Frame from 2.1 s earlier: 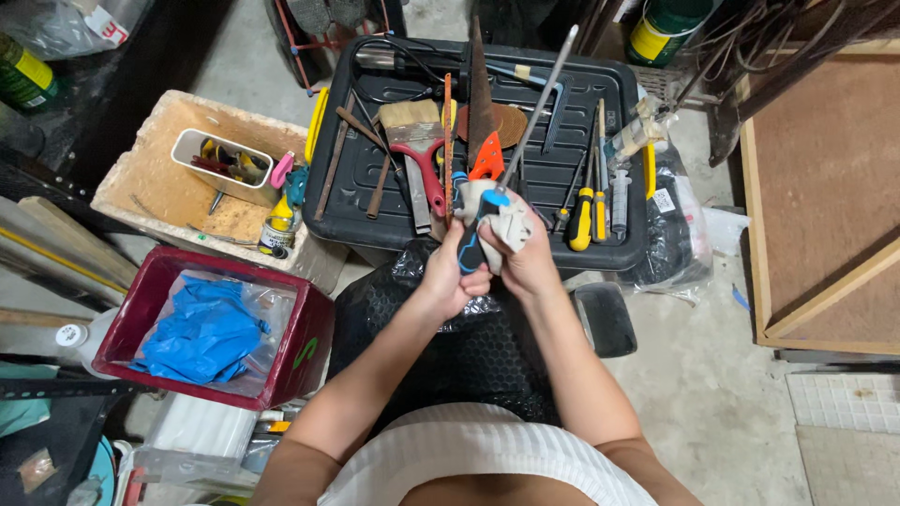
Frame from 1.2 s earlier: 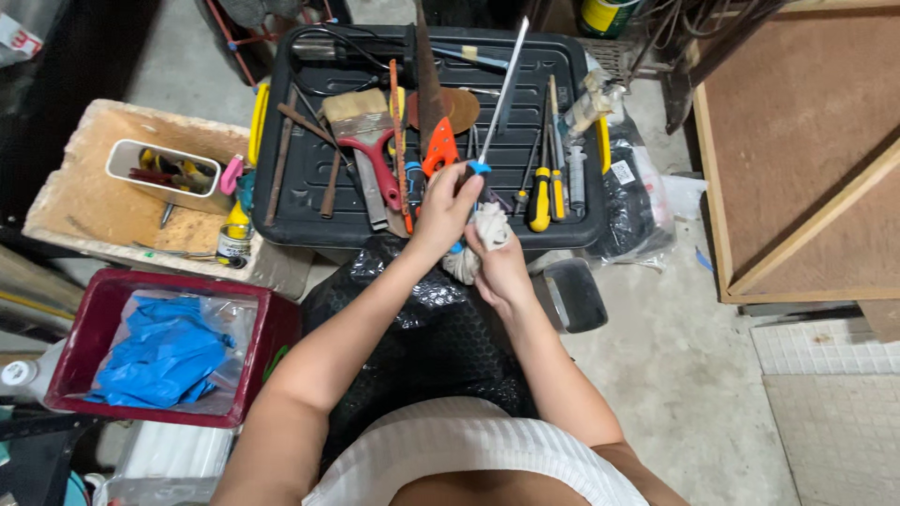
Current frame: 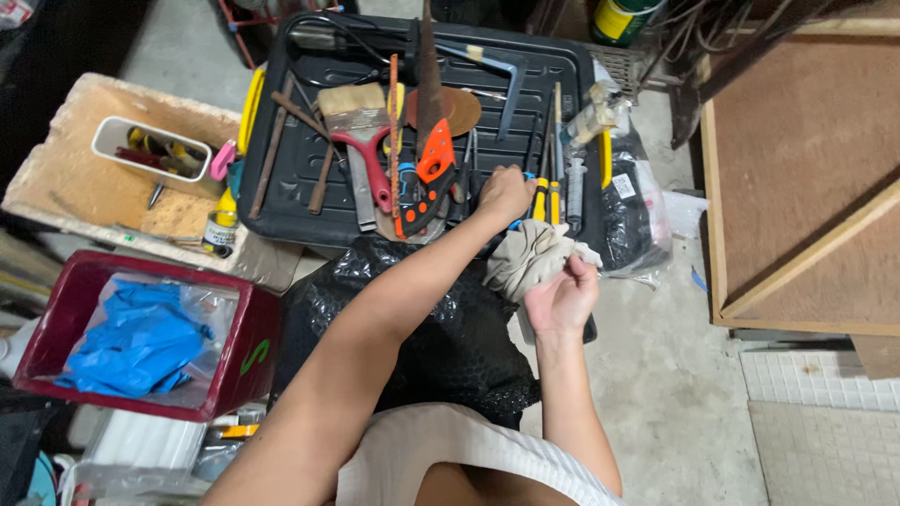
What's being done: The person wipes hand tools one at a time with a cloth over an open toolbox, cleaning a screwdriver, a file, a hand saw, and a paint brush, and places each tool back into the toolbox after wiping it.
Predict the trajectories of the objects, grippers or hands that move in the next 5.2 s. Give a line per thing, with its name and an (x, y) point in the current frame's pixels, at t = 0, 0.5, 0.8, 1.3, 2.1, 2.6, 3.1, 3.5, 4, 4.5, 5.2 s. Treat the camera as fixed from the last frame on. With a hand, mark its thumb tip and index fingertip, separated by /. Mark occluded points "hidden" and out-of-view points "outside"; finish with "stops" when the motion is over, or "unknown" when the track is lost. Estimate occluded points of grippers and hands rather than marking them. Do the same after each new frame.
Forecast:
off-white cloth: (532, 256) (508, 243) (481, 237) (457, 241) (448, 238) (449, 218) (425, 228) (455, 194) (502, 162) (428, 243) (510, 155)
long orange and black screwdriver: (333, 145) (333, 145) (333, 145) (314, 161) (326, 153) (327, 147) (420, 214) (422, 251) (425, 272) (422, 242) (434, 259)
left hand: (533, 180)/(517, 178) (430, 184)/(432, 175) (271, 213)/(261, 200) (338, 180)/(332, 191) (347, 170)/(348, 187) (327, 167)/(319, 162) (410, 257)/(409, 247) (413, 292)/(399, 271) (404, 318)/(388, 299) (420, 272)/(411, 266) (411, 306)/(394, 285)
right hand: (576, 257)/(553, 227) (535, 242)/(527, 219) (514, 233)/(500, 211) (490, 236)/(477, 213) (475, 236)/(458, 214) (471, 212)/(461, 187) (422, 222)/(437, 206) (456, 176)/(473, 163) (521, 132)/(520, 109) (426, 239)/(436, 222) (528, 128)/(526, 107)

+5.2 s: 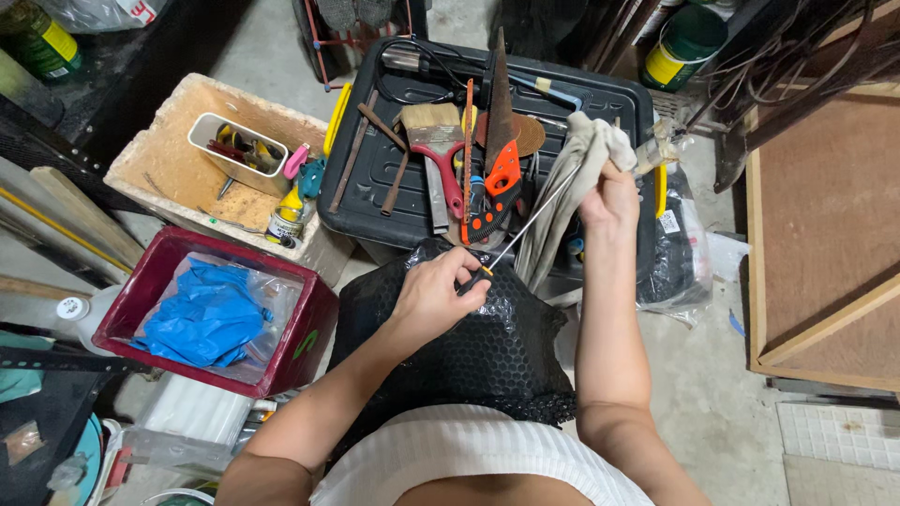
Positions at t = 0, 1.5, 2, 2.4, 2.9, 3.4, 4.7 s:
off-white cloth: (579, 169) (576, 158) (514, 224) (521, 229) (526, 235) (559, 199) (532, 218)
long orange and black screwdriver: (503, 253) (511, 254) (525, 192) (536, 200) (544, 199) (568, 183) (558, 190)
left hand: (487, 289)/(472, 268) (497, 289)/(487, 277) (492, 248)/(469, 219) (500, 252)/(478, 217) (504, 254)/(485, 223) (491, 263)/(476, 235) (491, 257)/(515, 273)
right hand: (600, 145)/(600, 127) (589, 145)/(592, 124) (504, 217)/(520, 192) (518, 213)/(526, 199) (517, 226)/(522, 211) (557, 186)/(569, 178) (543, 219)/(540, 199)

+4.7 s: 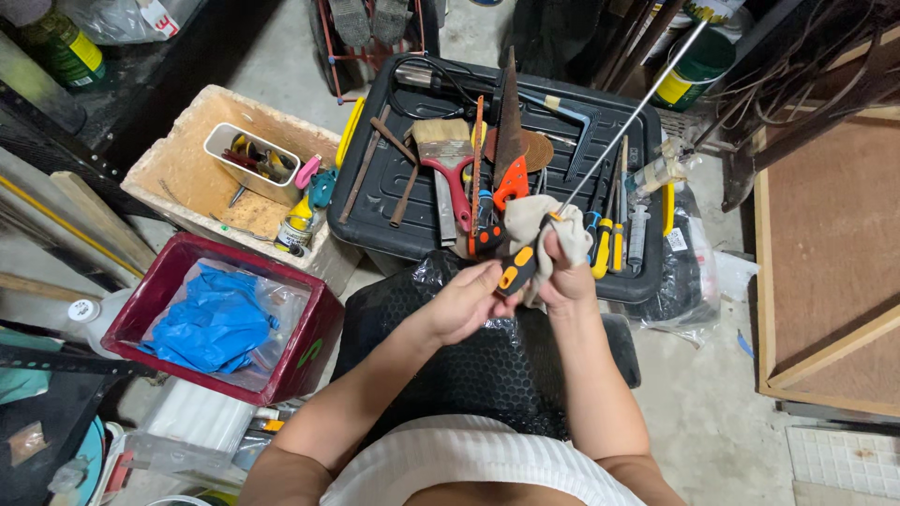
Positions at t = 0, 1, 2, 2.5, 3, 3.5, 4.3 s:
off-white cloth: (541, 228) (531, 229) (501, 243) (500, 249) (495, 269) (504, 269) (520, 279)
long orange and black screwdriver: (568, 201) (546, 199) (502, 188) (504, 195) (482, 188) (488, 181) (470, 181)
left hand: (500, 265)/(524, 281) (491, 255)/(510, 271) (506, 221)/(504, 205) (499, 218)/(502, 212) (484, 212)/(489, 205) (498, 214)/(500, 197) (490, 207)/(488, 196)
right hand: (552, 229)/(550, 210) (515, 219)/(513, 211) (485, 260)/(504, 217) (485, 247)/(499, 212) (500, 249)/(494, 246) (505, 259)/(503, 231) (541, 238)/(512, 233)

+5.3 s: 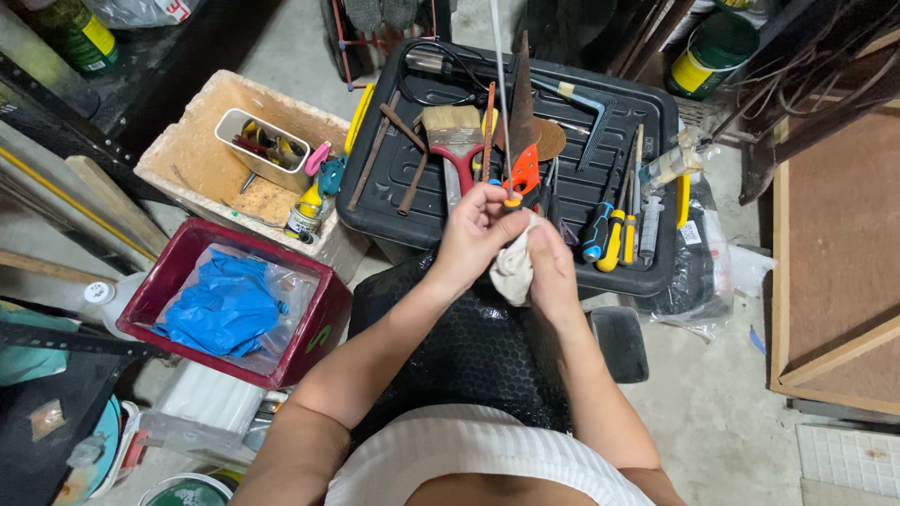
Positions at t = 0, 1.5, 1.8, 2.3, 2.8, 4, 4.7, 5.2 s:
off-white cloth: (513, 264) (502, 273) (514, 276) (508, 281) (563, 222) (595, 199) (585, 197) (517, 239)
long orange and black screwdriver: (509, 179) (508, 173) (509, 183) (534, 195) (533, 212) (518, 249) (521, 264) (523, 234)
left hand: (522, 217)/(514, 201) (509, 213)/(514, 194) (510, 224)/(520, 203) (519, 236)/(533, 210) (516, 243)/(512, 218) (492, 271)/(493, 262) (492, 280)/(499, 277) (498, 256)/(489, 240)
right hand: (537, 230)/(514, 214) (514, 255)/(524, 239) (541, 236)/(518, 236) (525, 255)/(518, 238) (571, 227)/(574, 188) (622, 164)/(631, 148) (620, 165)/(608, 153) (512, 239)/(519, 217)

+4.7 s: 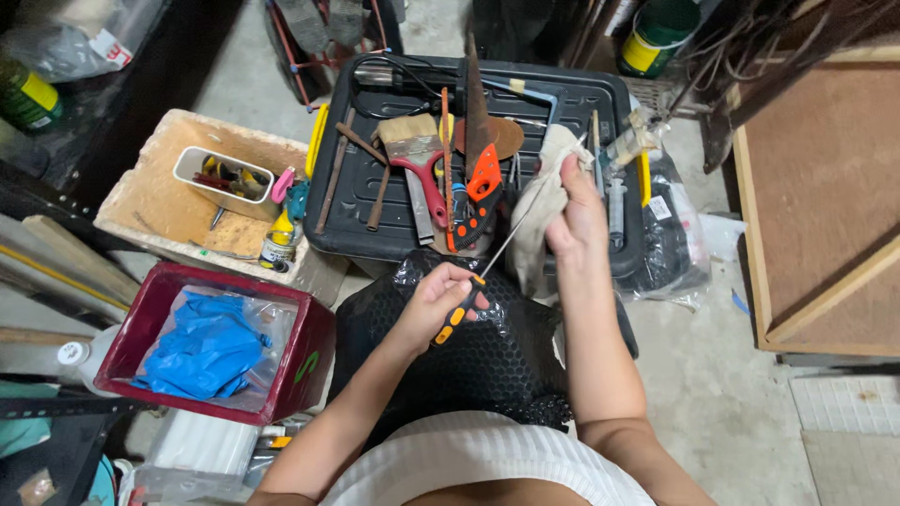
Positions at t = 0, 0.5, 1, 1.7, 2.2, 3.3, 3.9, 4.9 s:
off-white cloth: (544, 190) (484, 239) (576, 185) (536, 203) (498, 216) (505, 231) (488, 266) (593, 246)
long orange and black screwdriver: (492, 263) (487, 234) (495, 264) (492, 254) (493, 229) (529, 209) (467, 217) (581, 182)
left hand: (466, 283)/(473, 279) (467, 259)/(456, 244) (464, 282)/(470, 271) (461, 266)/(469, 259) (461, 238)/(479, 254) (487, 257)/(501, 280) (467, 225)/(482, 230) (549, 176)/(567, 154)
right hand: (572, 155)/(560, 145) (479, 240)/(483, 218) (612, 147)/(597, 136) (558, 181)/(556, 166) (504, 214)/(494, 195) (499, 240)/(495, 226) (477, 274)/(469, 255) (591, 210)/(605, 204)

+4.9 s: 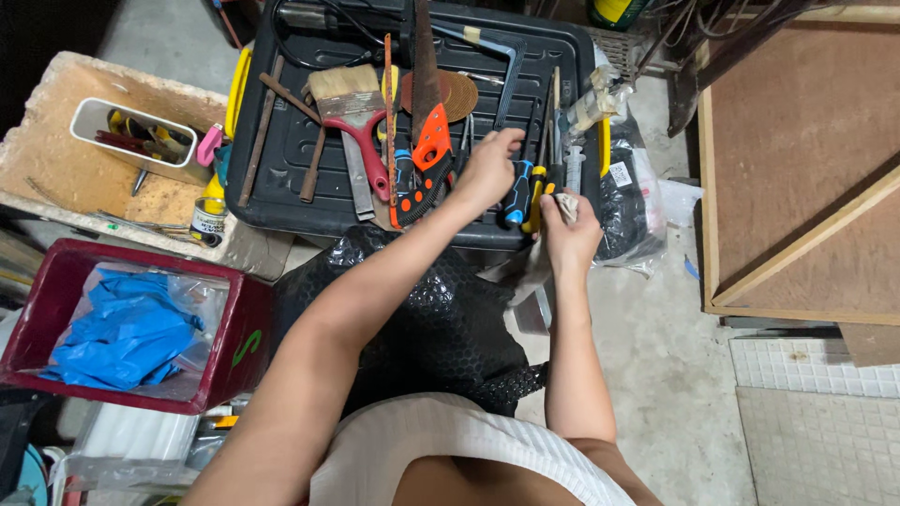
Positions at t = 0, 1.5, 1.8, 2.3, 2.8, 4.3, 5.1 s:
off-white cloth: (548, 236) (445, 225) (408, 215) (402, 218) (434, 217) (379, 197) (346, 223)
orange hacksaw blade: (390, 129) (390, 129) (359, 127) (251, 161) (241, 149) (155, 201) (155, 201)
hand saw with orange and black handle: (427, 104) (427, 104) (427, 104) (427, 114) (439, 106) (301, 139) (393, 137)
left hand: (503, 157)/(522, 133) (390, 211)/(369, 186) (359, 196)/(351, 196) (263, 231)/(260, 233) (264, 227)/(237, 216) (319, 250)/(273, 221) (368, 274)/(328, 235)
right hand: (546, 198)/(561, 190) (436, 233)/(444, 211) (394, 220)/(420, 198) (384, 227)/(407, 181) (413, 199)/(423, 186) (381, 211)/(384, 173) (355, 234)/(361, 216)

